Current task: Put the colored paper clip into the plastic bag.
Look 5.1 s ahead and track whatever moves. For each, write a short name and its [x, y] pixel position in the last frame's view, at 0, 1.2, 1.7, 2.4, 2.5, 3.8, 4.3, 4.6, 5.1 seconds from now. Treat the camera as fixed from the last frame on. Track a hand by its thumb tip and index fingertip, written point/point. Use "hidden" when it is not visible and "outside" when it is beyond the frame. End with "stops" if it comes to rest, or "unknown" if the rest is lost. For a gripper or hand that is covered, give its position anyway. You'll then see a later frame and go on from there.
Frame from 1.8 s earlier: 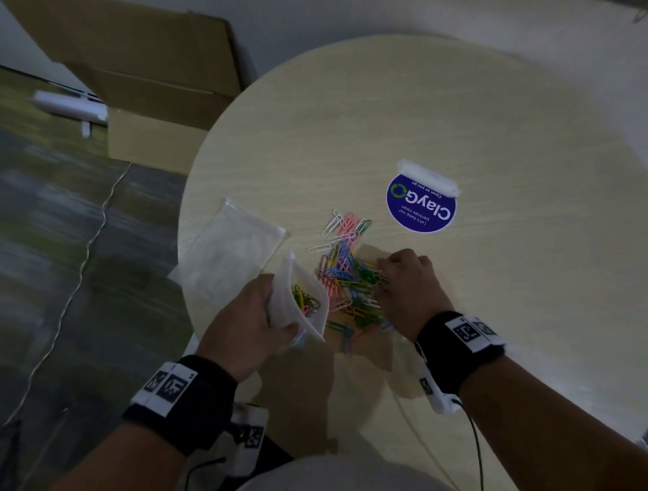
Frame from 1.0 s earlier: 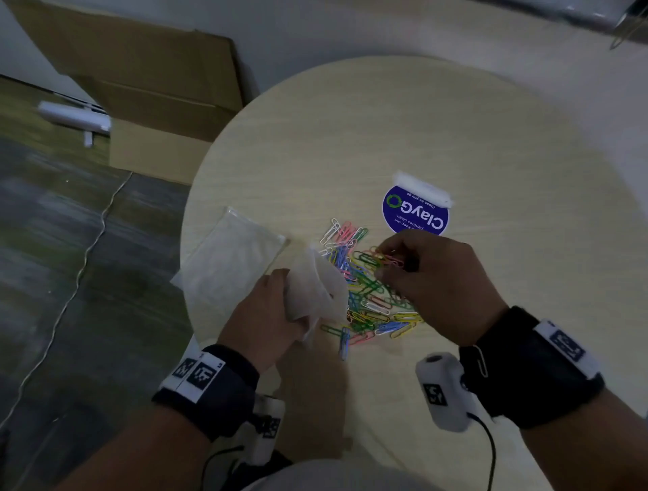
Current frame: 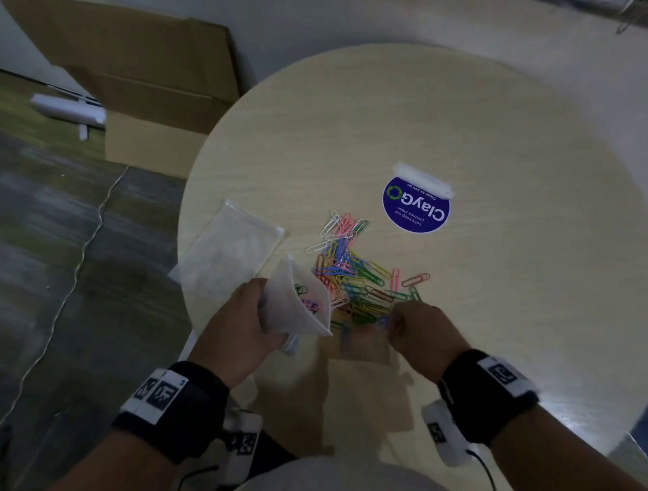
small translucent zip bag: [294, 301] [292, 300] [294, 299] [309, 290] [310, 288] [308, 284] [313, 277] [305, 285] [291, 293]
bunch of mostly blue paper clips: hidden [399, 305] [387, 304] [326, 277] hidden hidden hidden hidden hidden
left hand: [291, 337]/[278, 295] [289, 336]/[276, 293] [290, 335]/[277, 293] [305, 321]/[290, 282] [303, 323]/[289, 286] [303, 311]/[285, 277] [306, 306]/[293, 277] [301, 317]/[285, 283] [292, 326]/[275, 286]
right hand: [393, 330]/[394, 332] [388, 324]/[413, 283] [394, 313]/[391, 307] [329, 282]/[326, 280] [342, 266]/[333, 261] [377, 251]/[373, 243] [331, 272]/[322, 244] [403, 300]/[412, 285] [402, 279]/[412, 258]

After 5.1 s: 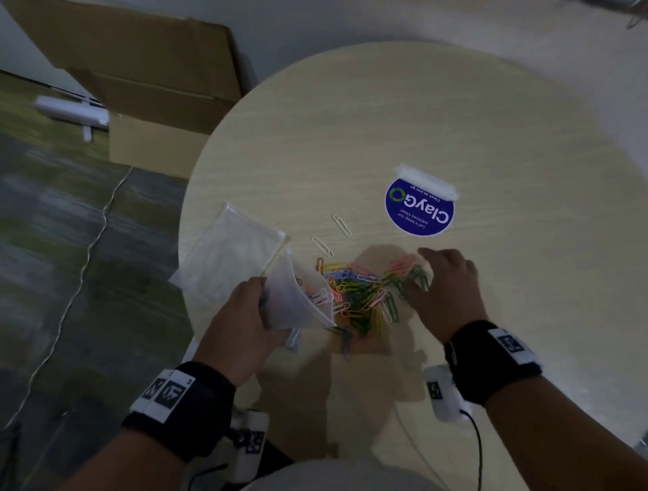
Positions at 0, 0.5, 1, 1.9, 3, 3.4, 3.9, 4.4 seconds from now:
small translucent zip bag: [293, 299] [294, 298] [294, 298] [315, 288] [288, 306] [290, 303] [309, 287] [310, 290]
bunch of mostly green paper clips: hidden [384, 308] [384, 309] [342, 272] hidden hidden hidden hidden
bunch of mixed colored paper clips: hidden hidden hidden hidden [351, 244] [357, 276] [363, 265] hidden
left hand: [294, 332]/[277, 292] [294, 334]/[276, 292] [291, 335]/[275, 295] [308, 316]/[295, 283] [286, 337]/[268, 297] [289, 334]/[270, 294] [304, 319]/[286, 279] [305, 322]/[287, 283]
right hand: [405, 284]/[416, 262] [372, 320]/[394, 277] [381, 325]/[393, 290] [346, 279]/[341, 276] [352, 244]/[348, 245] [361, 287]/[355, 272] [352, 276]/[355, 265] [367, 293]/[342, 254]

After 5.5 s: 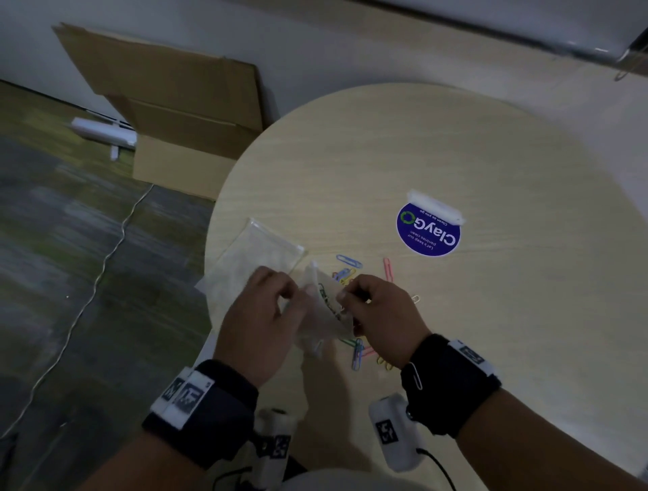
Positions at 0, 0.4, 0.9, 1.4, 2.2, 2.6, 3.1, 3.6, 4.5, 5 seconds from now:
small translucent zip bag: [322, 307] [318, 312] [317, 307] [310, 313] [313, 311] [322, 305] [325, 300] [320, 306] [307, 313] [311, 312]
bunch of yellow, red and blue paper clips: hidden hidden hidden hidden [370, 296] [381, 292] [347, 285] hidden hidden hidden
left hand: [312, 294]/[295, 305] [296, 293]/[278, 321] [316, 347]/[306, 293] [312, 352]/[300, 298] [310, 348]/[299, 297] [311, 345]/[299, 305] [321, 340]/[305, 304] [316, 342]/[300, 297] [308, 347]/[287, 297] [308, 346]/[292, 298]
right hand: [341, 295]/[347, 307] [333, 294]/[343, 307] [382, 312]/[385, 305] [390, 317]/[390, 310] [373, 309]/[378, 296] [384, 298]/[378, 288] [364, 292]/[359, 289] [387, 299]/[386, 285] [351, 348]/[370, 299] [383, 318]/[378, 310]

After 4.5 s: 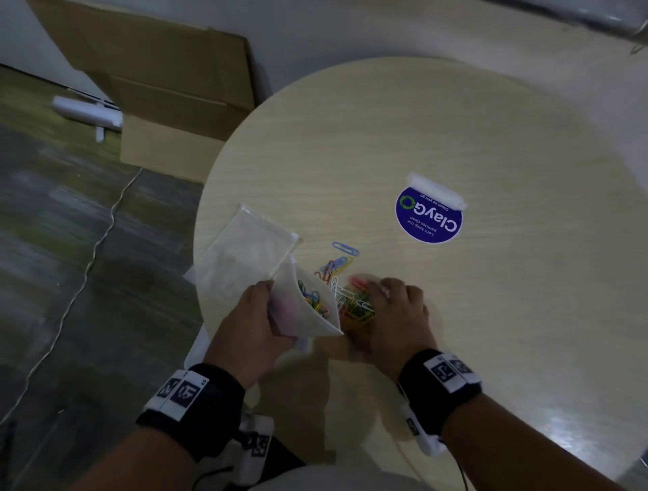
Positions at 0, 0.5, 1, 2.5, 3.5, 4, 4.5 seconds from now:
small translucent zip bag: [302, 304] [307, 303] [317, 295] [280, 313] [322, 290] [321, 293] [325, 294]
bunch of red, white and green paper clips: [361, 299] [372, 292] [339, 282] hidden hidden hidden hidden
bunch of blue, white and yellow paper clips: hidden hidden hidden [358, 294] [387, 256] [342, 284] hidden
left hand: [303, 339]/[281, 287] [303, 339]/[286, 289] [313, 328]/[300, 291] [285, 348]/[263, 300] [321, 326]/[300, 283] [324, 324]/[310, 285] [325, 325]/[306, 282]
right hand: [348, 340]/[368, 288] [382, 309]/[377, 301] [334, 289]/[337, 288] [346, 306]/[353, 265] [385, 267]/[379, 260] [347, 293]/[329, 268] [368, 283]/[361, 270]

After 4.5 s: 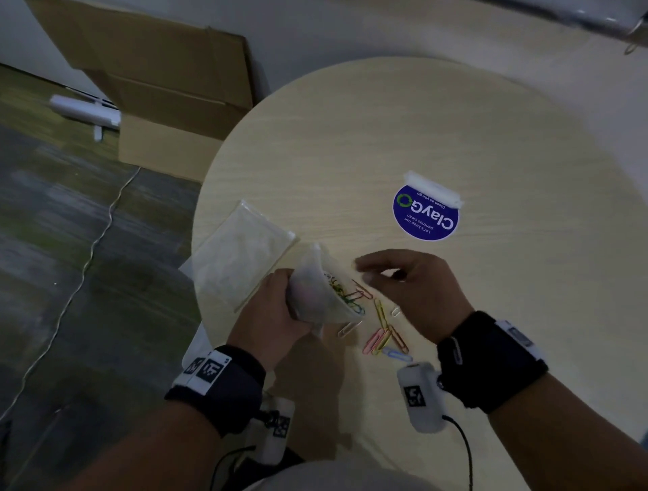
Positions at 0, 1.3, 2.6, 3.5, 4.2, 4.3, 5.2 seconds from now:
small translucent zip bag: [322, 291] [314, 292] [308, 294] [289, 303] [302, 292] [303, 289] [293, 284]
blue paper clip: [398, 355] [398, 355] [398, 355] [391, 348] [328, 273] hidden hidden
left hand: [321, 321]/[303, 278] [315, 328]/[296, 282] [311, 328]/[291, 285] [311, 336]/[282, 285] [304, 328]/[288, 284] [304, 327]/[288, 283] [276, 258]/[250, 288]
right hand: [364, 278]/[357, 266] [354, 266]/[349, 260] [380, 302]/[378, 295] [391, 359]/[401, 355] [331, 289]/[331, 278] [326, 279]/[327, 267] [323, 263]/[328, 274]

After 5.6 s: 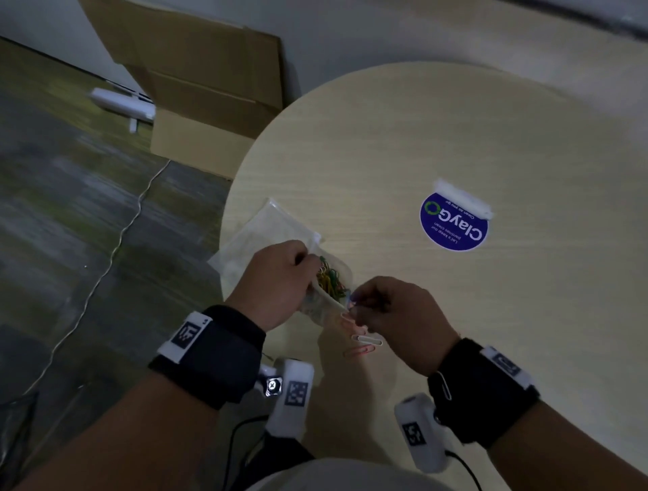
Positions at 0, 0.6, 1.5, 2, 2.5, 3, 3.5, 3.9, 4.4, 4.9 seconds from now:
small translucent zip bag: [327, 286] [326, 286] [298, 300] [293, 292] [277, 288] [284, 296] [316, 297] [340, 271] [338, 273] [319, 264]
bunch of pink and white paper clips: hidden hidden [358, 325] [358, 325] [359, 299] [370, 342] [389, 310] [406, 282] [359, 271] [342, 257]
left hand: [315, 254]/[300, 276] [317, 251]/[306, 281] [310, 330]/[295, 276] [309, 322]/[290, 276] [288, 315]/[272, 274] [300, 327]/[280, 282] [317, 322]/[302, 279] [338, 297]/[325, 259] [333, 299]/[322, 264] [324, 294]/[306, 260]
right hand: [353, 314]/[351, 298] [347, 277]/[351, 268] [421, 330]/[432, 312] [410, 325]/[413, 323] [354, 305]/[369, 290] [367, 350]/[365, 330] [374, 329]/[375, 329] [408, 293]/[404, 286] [375, 265]/[368, 250] [400, 345]/[401, 333]

